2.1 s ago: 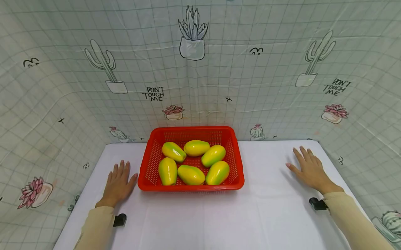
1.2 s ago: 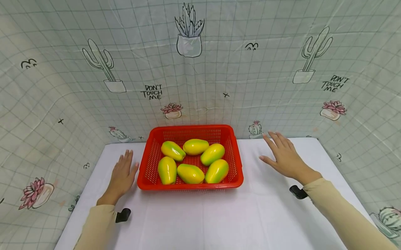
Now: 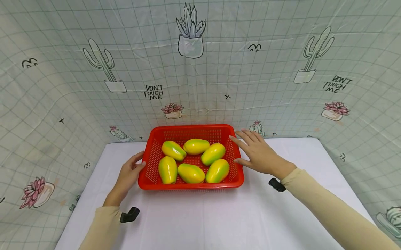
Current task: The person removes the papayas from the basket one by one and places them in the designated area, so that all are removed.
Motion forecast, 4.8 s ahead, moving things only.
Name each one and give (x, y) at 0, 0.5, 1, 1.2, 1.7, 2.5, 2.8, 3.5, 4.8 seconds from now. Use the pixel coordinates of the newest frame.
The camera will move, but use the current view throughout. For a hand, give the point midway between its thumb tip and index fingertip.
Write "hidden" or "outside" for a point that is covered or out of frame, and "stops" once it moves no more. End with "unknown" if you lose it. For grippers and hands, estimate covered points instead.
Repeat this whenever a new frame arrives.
yellow-green papaya: (217, 172) (217, 172) (217, 172) (217, 172) (217, 172) (217, 173) (217, 173) (216, 173) (248, 144)
right hand: (234, 149) (228, 151) (223, 157) (222, 159) (218, 165) (217, 173) (217, 173) (216, 172) (251, 144)

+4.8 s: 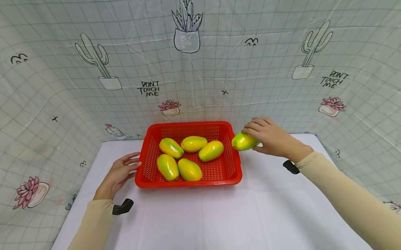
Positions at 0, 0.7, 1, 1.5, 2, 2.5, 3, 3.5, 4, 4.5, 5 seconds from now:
yellow-green papaya: (246, 141) (257, 142) (258, 144) (260, 145) stops
right hand: (249, 141) (259, 142) (260, 144) (262, 145) (262, 145) (263, 147) (262, 138) (247, 130) (230, 133) (219, 139) (213, 143)

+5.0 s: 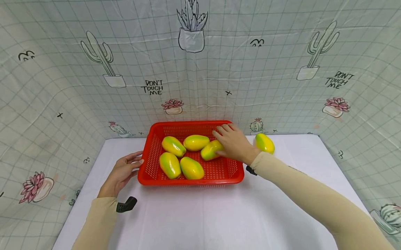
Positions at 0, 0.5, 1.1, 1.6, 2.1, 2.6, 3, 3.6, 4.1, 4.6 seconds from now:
yellow-green papaya: (213, 150) (213, 150) (212, 150) (212, 150) (212, 152) (210, 152) (212, 143) (238, 132) (266, 133) (283, 135)
right hand: (216, 142) (213, 146) (208, 145) (210, 148) (213, 149) (211, 149) (214, 142) (243, 133) (270, 134) (285, 137)

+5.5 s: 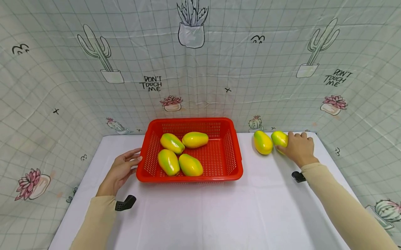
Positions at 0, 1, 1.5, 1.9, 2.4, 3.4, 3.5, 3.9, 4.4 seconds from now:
right hand: (284, 142) (285, 148) (279, 135) (258, 130) (235, 134) (207, 145) (205, 147) (196, 157) (193, 162)

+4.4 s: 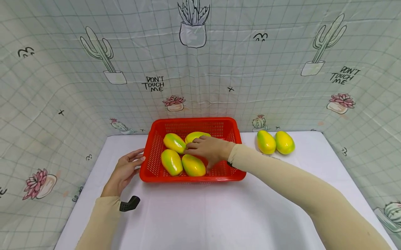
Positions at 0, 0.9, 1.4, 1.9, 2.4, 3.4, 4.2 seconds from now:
yellow-green papaya: (194, 165) (193, 165) (192, 165) (196, 161) (206, 147) (245, 136) (286, 137)
right hand: (196, 162) (194, 166) (192, 167) (196, 163) (205, 150) (244, 140) (282, 140)

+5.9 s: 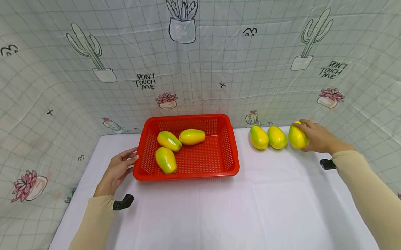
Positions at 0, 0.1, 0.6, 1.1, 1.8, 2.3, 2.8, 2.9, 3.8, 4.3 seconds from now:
right hand: (296, 137) (295, 137) (292, 138) (292, 139) (292, 139) (289, 134) (274, 126) (271, 125) (225, 125) (207, 129)

